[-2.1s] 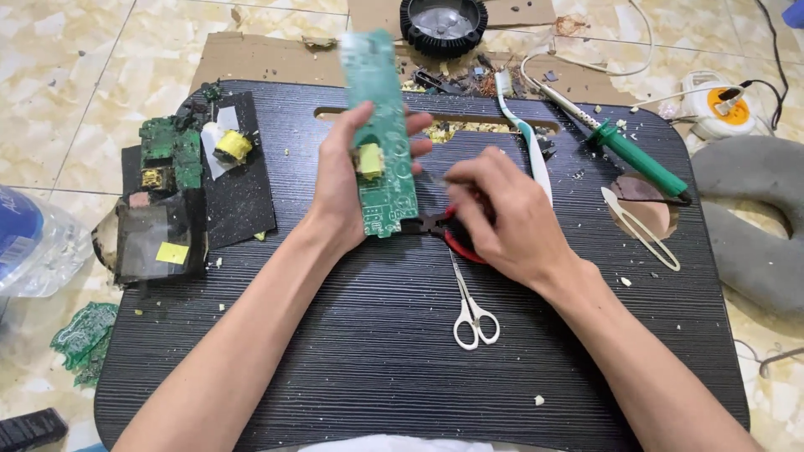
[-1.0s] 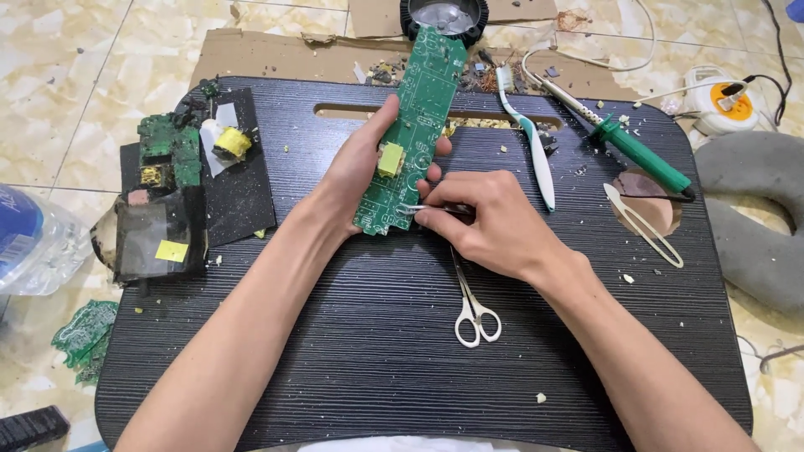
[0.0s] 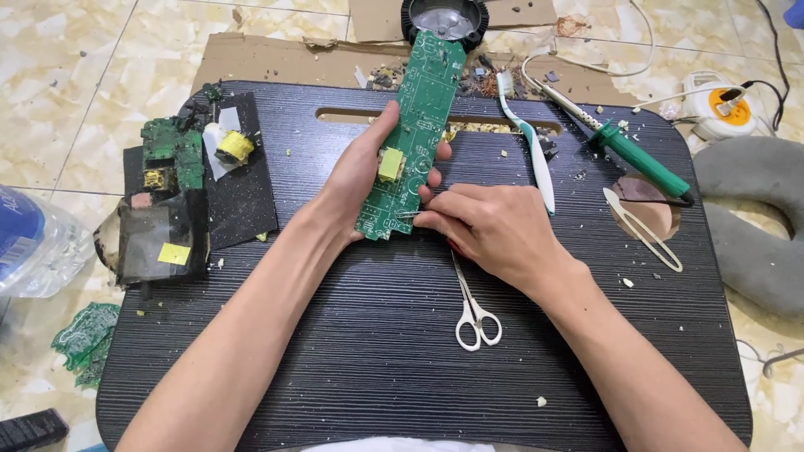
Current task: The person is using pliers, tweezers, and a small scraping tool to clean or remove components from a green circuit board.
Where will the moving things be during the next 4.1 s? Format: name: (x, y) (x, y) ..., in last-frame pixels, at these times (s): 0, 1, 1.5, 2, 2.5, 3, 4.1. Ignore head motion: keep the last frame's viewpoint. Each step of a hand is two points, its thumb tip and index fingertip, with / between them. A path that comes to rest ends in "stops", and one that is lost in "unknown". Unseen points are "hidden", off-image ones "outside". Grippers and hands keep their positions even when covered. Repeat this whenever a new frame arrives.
long green circuit board with yellow transformer: (412, 134) (382, 123) (353, 131) (350, 138) (342, 133) stops
small metal tweezers: (412, 216) (434, 195) (450, 171) (460, 164) (452, 170) stops
left hand: (391, 96)/(445, 147) (344, 90)/(428, 111) (406, 139)/(392, 112) (409, 162)/(399, 146) (419, 169)/(408, 169) (418, 171)/(406, 170) (417, 172)/(398, 182)
right hand: (420, 214)/(436, 219) (435, 199)/(439, 196) (453, 176)/(458, 182) (467, 169)/(465, 166) (456, 173)/(469, 177) (450, 177)/(463, 185) (448, 178)/(463, 194)

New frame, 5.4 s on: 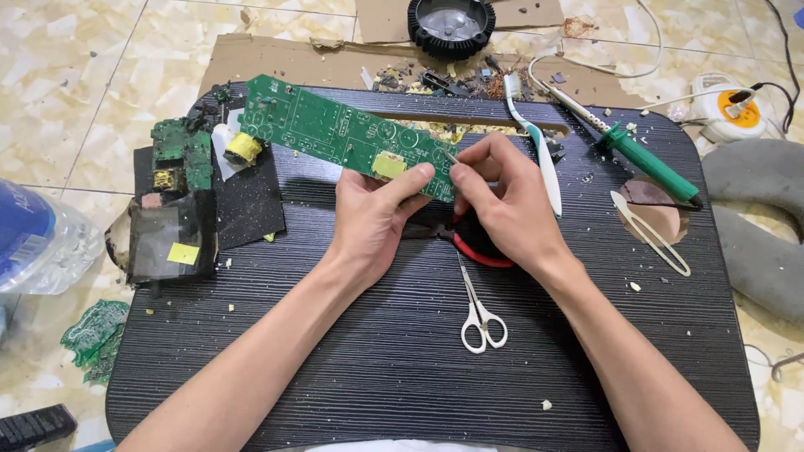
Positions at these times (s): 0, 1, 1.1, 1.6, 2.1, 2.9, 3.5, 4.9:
long green circuit board with yellow transformer: (349, 137) (350, 130) (350, 128) (348, 128) (346, 127) (341, 129) (345, 122) (347, 114)
small metal tweezers: (456, 162) (448, 172) stops
left hand: (436, 171)/(412, 155) (435, 180)/(408, 163) (436, 178)/(409, 163) (438, 178)/(410, 161) (447, 184)/(416, 160) (453, 173)/(414, 150) (453, 182)/(422, 149) (424, 178)/(410, 159)
right hand: (458, 172)/(454, 162) (460, 180)/(455, 176) (460, 179)/(454, 177) (458, 181)/(452, 181) (456, 182)/(450, 182) (449, 182)/(438, 186) (458, 176)/(452, 181) (451, 175)/(458, 175)

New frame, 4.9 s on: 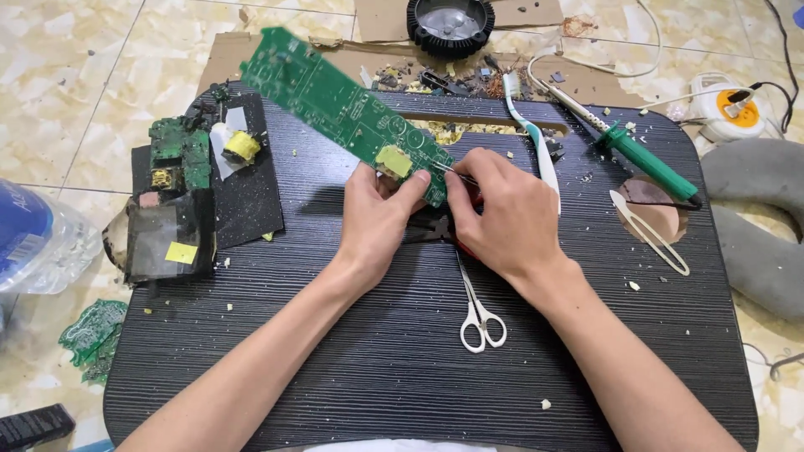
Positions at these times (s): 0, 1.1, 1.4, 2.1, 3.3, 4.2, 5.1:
long green circuit board with yellow transformer: (347, 114) (335, 159) (335, 147) (359, 131) (416, 128) (417, 137) (375, 116)
small metal tweezers: (447, 171) (450, 164) (446, 157) (460, 165) (444, 205) (441, 205) (460, 173)
left hand: (423, 179)/(410, 159) (437, 173)/(433, 176) (432, 166)/(424, 171) (432, 159)/(417, 161) (430, 135)/(434, 153) (427, 143)/(434, 156) (441, 174)/(402, 123)
right hand: (450, 175)/(457, 175) (442, 165)/(457, 175) (444, 163)/(455, 173) (462, 169)/(456, 163) (427, 223)/(451, 207) (430, 215)/(459, 216) (470, 188)/(464, 177)

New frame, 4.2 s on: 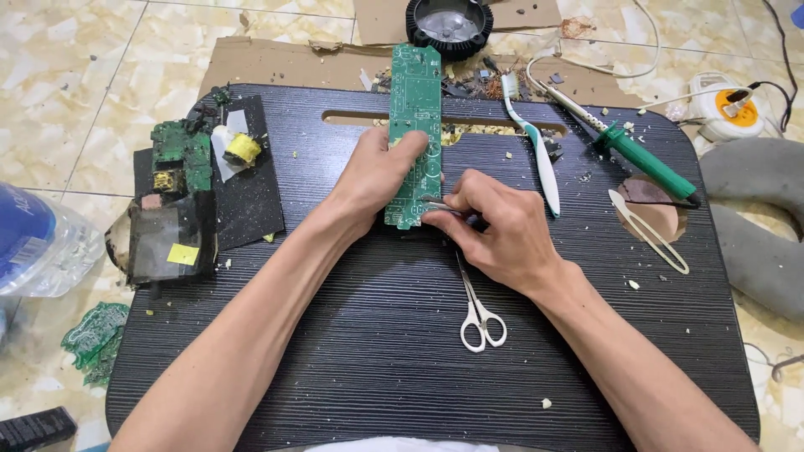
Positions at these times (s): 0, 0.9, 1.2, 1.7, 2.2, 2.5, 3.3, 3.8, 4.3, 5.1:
long green circuit board with yellow transformer: (415, 136) (372, 115) (365, 111) (360, 109) (356, 113) (354, 113) (349, 122) (357, 129) (352, 129) (343, 131)
small metal tweezers: (438, 203) (457, 171) (452, 178) (447, 179) (449, 178) (449, 178) (447, 172) stops
left hand: (425, 141)/(432, 155) (438, 172)/(399, 122) (444, 190)/(401, 124) (454, 191)/(402, 128) (454, 186)/(402, 131) (450, 183)/(403, 129) (444, 185)/(395, 128) (440, 182)/(403, 136) (441, 174)/(407, 135) (443, 162)/(409, 142)
right hand: (428, 213)/(456, 214) (468, 186)/(461, 175) (461, 182)/(455, 182) (455, 179)/(450, 181) (459, 180)/(449, 183) (459, 180)/(447, 184) (463, 175)/(449, 171) (462, 175)/(448, 172) (460, 173)/(445, 171) (456, 169)/(443, 181)

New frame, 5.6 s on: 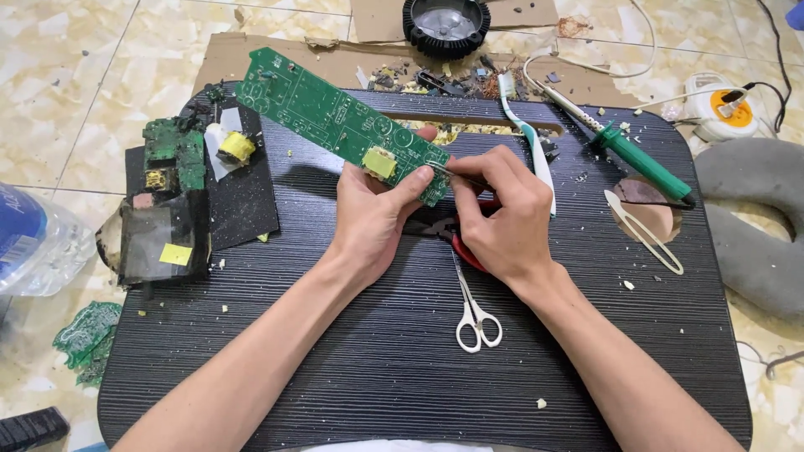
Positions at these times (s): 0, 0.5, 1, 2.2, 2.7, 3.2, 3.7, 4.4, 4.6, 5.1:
long green circuit board with yellow transformer: (344, 126) (344, 125) (344, 127) (344, 124) (366, 121) (392, 117) (390, 122) (406, 142) (405, 148) (406, 149)
small metal tweezers: (443, 169) (444, 170) (444, 169) (441, 170) (448, 178) (439, 190) (421, 193) (394, 199) stops
left hand: (437, 173)/(408, 132) (441, 174)/(407, 132) (440, 172)/(406, 133) (431, 157)/(408, 140) (396, 131)/(397, 128) (353, 106)/(420, 116) (362, 97)/(406, 126) (383, 109)/(431, 125) (374, 119)/(417, 131) (390, 120)/(435, 126)
right hand: (459, 170)/(448, 166) (459, 168)/(446, 166) (456, 167)/(444, 169) (451, 169)/(448, 180) (456, 183)/(443, 172) (433, 194)/(433, 182) (428, 193)/(421, 182) (408, 195)/(399, 196) (410, 198)/(404, 206) (412, 198)/(411, 211)

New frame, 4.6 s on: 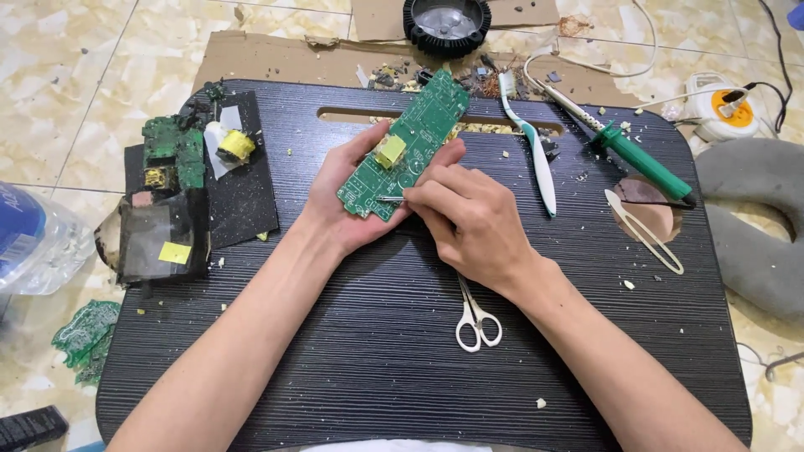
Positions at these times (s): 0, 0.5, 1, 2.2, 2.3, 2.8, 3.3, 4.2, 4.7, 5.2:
long green circuit board with yellow transformer: (404, 146) (405, 147) (392, 115) (325, 124) (327, 124) (339, 126) (355, 119) (364, 110) (374, 102) (373, 108)
small metal tweezers: (393, 198) (394, 200) (417, 189) (413, 190) (412, 189) (425, 179) (438, 167) (396, 195) stops
left hand: (373, 116)/(417, 129) (389, 117)/(434, 124) (368, 113)/(415, 90) (335, 136)/(354, 104) (337, 136)/(355, 108) (344, 127)/(375, 118) (373, 110)/(377, 123) (326, 94)/(406, 90) (335, 91)/(411, 92) (334, 92)/(411, 94)
right hand: (409, 196)/(403, 204) (411, 196)/(410, 209) (427, 200)/(427, 186) (414, 191)/(423, 201) (416, 189)/(421, 201) (434, 182)/(435, 192) (443, 173)/(443, 175) (408, 202)/(405, 196) (410, 196)/(404, 197) (412, 195)/(406, 197)

